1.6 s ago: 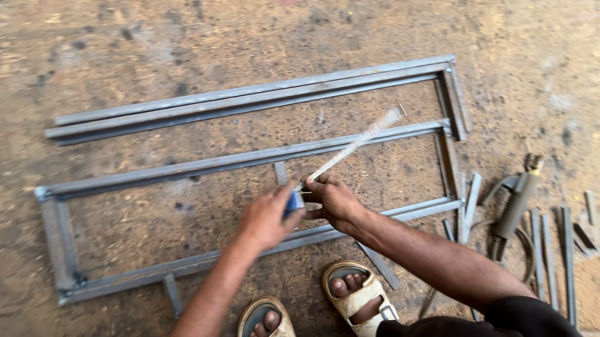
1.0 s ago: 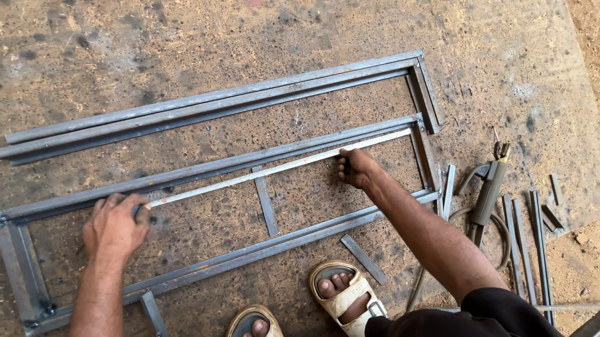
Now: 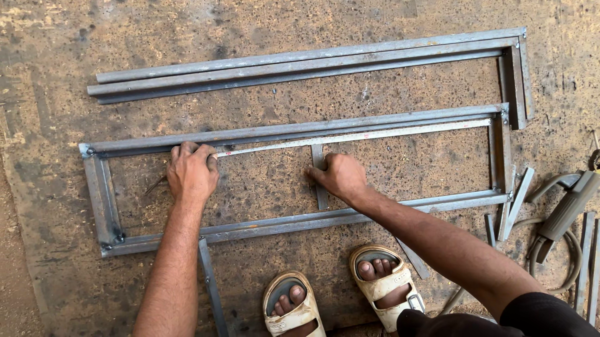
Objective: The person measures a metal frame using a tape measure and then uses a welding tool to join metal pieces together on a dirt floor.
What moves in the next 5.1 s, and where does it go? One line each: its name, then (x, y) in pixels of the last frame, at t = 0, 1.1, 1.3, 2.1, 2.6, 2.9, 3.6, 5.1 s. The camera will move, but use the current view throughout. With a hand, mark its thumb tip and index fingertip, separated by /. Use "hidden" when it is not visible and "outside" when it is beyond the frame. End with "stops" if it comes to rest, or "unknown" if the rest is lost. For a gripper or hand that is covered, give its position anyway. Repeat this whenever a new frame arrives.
tape measure: (204, 159) (207, 160) (206, 161) (207, 159) (203, 155) (210, 161) (337, 184) (412, 127)
left hand: (211, 160)/(210, 151) (210, 163)/(212, 156) (210, 162)/(211, 156) (209, 161)/(211, 155) (208, 159)/(209, 154) (219, 164)/(222, 154) (337, 182)/(340, 177) (226, 143)/(241, 150)
right hand: (311, 170)/(327, 172) (315, 167)/(325, 173) (315, 167)/(325, 173) (314, 168)/(326, 172) (355, 149)/(357, 158) (439, 121)/(429, 133) (341, 191)/(334, 172) (401, 128)/(408, 127)

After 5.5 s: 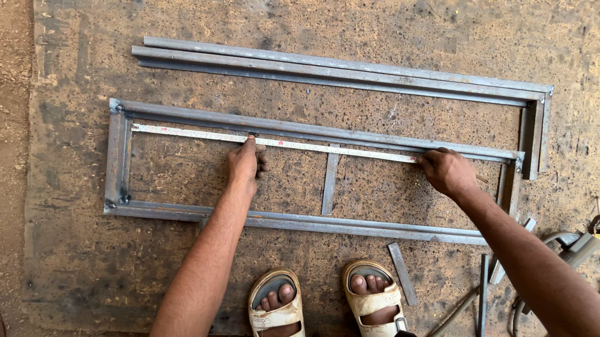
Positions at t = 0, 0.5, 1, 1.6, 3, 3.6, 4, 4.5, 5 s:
tape measure: (429, 163) (492, 207) (471, 262) (422, 275) (439, 285) stops
welding electrode holder: (574, 255) (574, 255) (574, 255) (574, 255) (586, 258) (527, 237) (432, 201) (424, 187) (420, 191)
left hand: (251, 140)/(263, 149) (252, 133)/(267, 145) (299, 189)/(296, 174) (316, 192)/(341, 171) (337, 181)/(346, 169) (324, 187)/(343, 170) (325, 186)/(343, 169) (331, 179)/(332, 178) (328, 179)/(342, 161)
right hand: (419, 161)/(426, 161) (482, 200)/(481, 197) (460, 254)/(457, 249) (416, 269)/(417, 263) (554, 255)/(593, 275) (526, 277)/(549, 249) (441, 237)/(452, 206) (429, 221)/(444, 195) (426, 227)/(440, 201)

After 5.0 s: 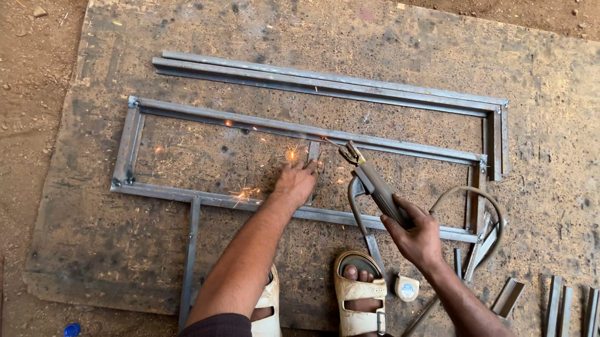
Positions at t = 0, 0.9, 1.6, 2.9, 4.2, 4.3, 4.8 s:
welding electrode holder: (380, 190) (370, 186) stops
right hand: (386, 221)/(398, 199) (380, 215)/(390, 192) stops

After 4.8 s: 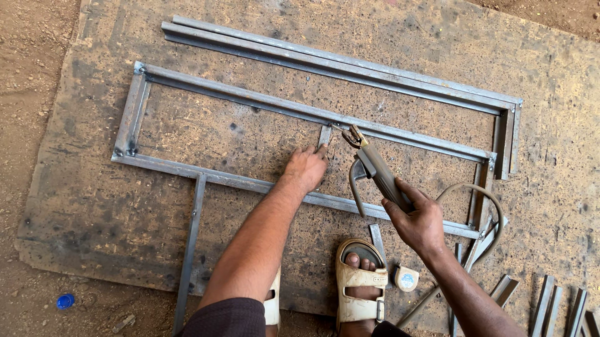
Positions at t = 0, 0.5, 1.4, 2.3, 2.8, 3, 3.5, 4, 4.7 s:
left hand: (309, 175)/(322, 163) (309, 178)/(323, 160) (311, 176)/(323, 159) (315, 178)/(315, 176) (312, 176)/(326, 161) (312, 178)/(326, 162) (312, 178)/(322, 165) (316, 175)/(322, 161) (326, 169)/(325, 160)

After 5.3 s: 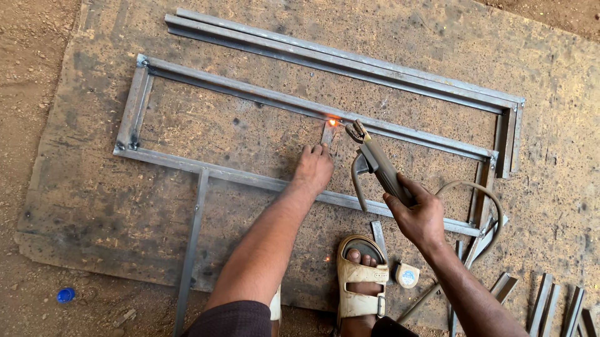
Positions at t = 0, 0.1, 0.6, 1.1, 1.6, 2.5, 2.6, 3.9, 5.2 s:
tape measure: (407, 275) (407, 275) (407, 275) (407, 275) (407, 275) (407, 275) (407, 275) (407, 275) (415, 285)
welding electrode holder: (382, 168) (381, 169) (382, 169) (381, 166) (382, 166) (382, 169) (380, 169) (562, 224) (544, 282)
left hand: (319, 172)/(320, 163) (321, 170)/(322, 161) (322, 166)/(321, 163) (318, 177)/(313, 175) (323, 168)/(321, 162) (320, 174)/(318, 166) (322, 170)/(318, 164) (312, 180)/(327, 159) (319, 193)/(306, 180)
right hand: (388, 199)/(402, 177) (388, 199)/(401, 177) (386, 198)/(400, 175) (388, 198)/(402, 176) (388, 199)/(403, 177) (387, 199)/(400, 177) (386, 199)/(399, 177) (538, 245)/(574, 243) (390, 296)/(392, 269)

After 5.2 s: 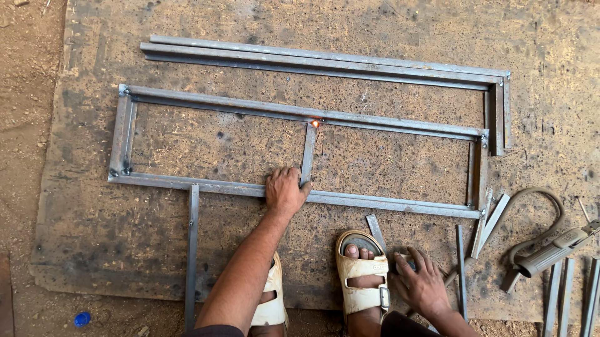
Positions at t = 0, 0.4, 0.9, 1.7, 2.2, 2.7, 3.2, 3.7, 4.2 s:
tape measure: (404, 265) (411, 256) (390, 143) (390, 125) (378, 121) (369, 117) (374, 133) (373, 163) (379, 166)
left hand: (309, 185)/(295, 174) (308, 187)/(294, 175) (379, 147)/(381, 155) (173, 119)/(178, 122) (176, 128)/(177, 133) (177, 129)/(180, 134) (178, 137)/(178, 145) (242, 140)/(236, 138) (290, 149)/(286, 152)
right hand: (394, 279)/(395, 252) (409, 260)/(413, 239) (375, 158)/(387, 141) (399, 147)/(408, 148) (384, 143)/(392, 144) (380, 143)/(391, 147) (381, 150)/(389, 151) (381, 178)/(388, 177) (381, 176)/(387, 176)

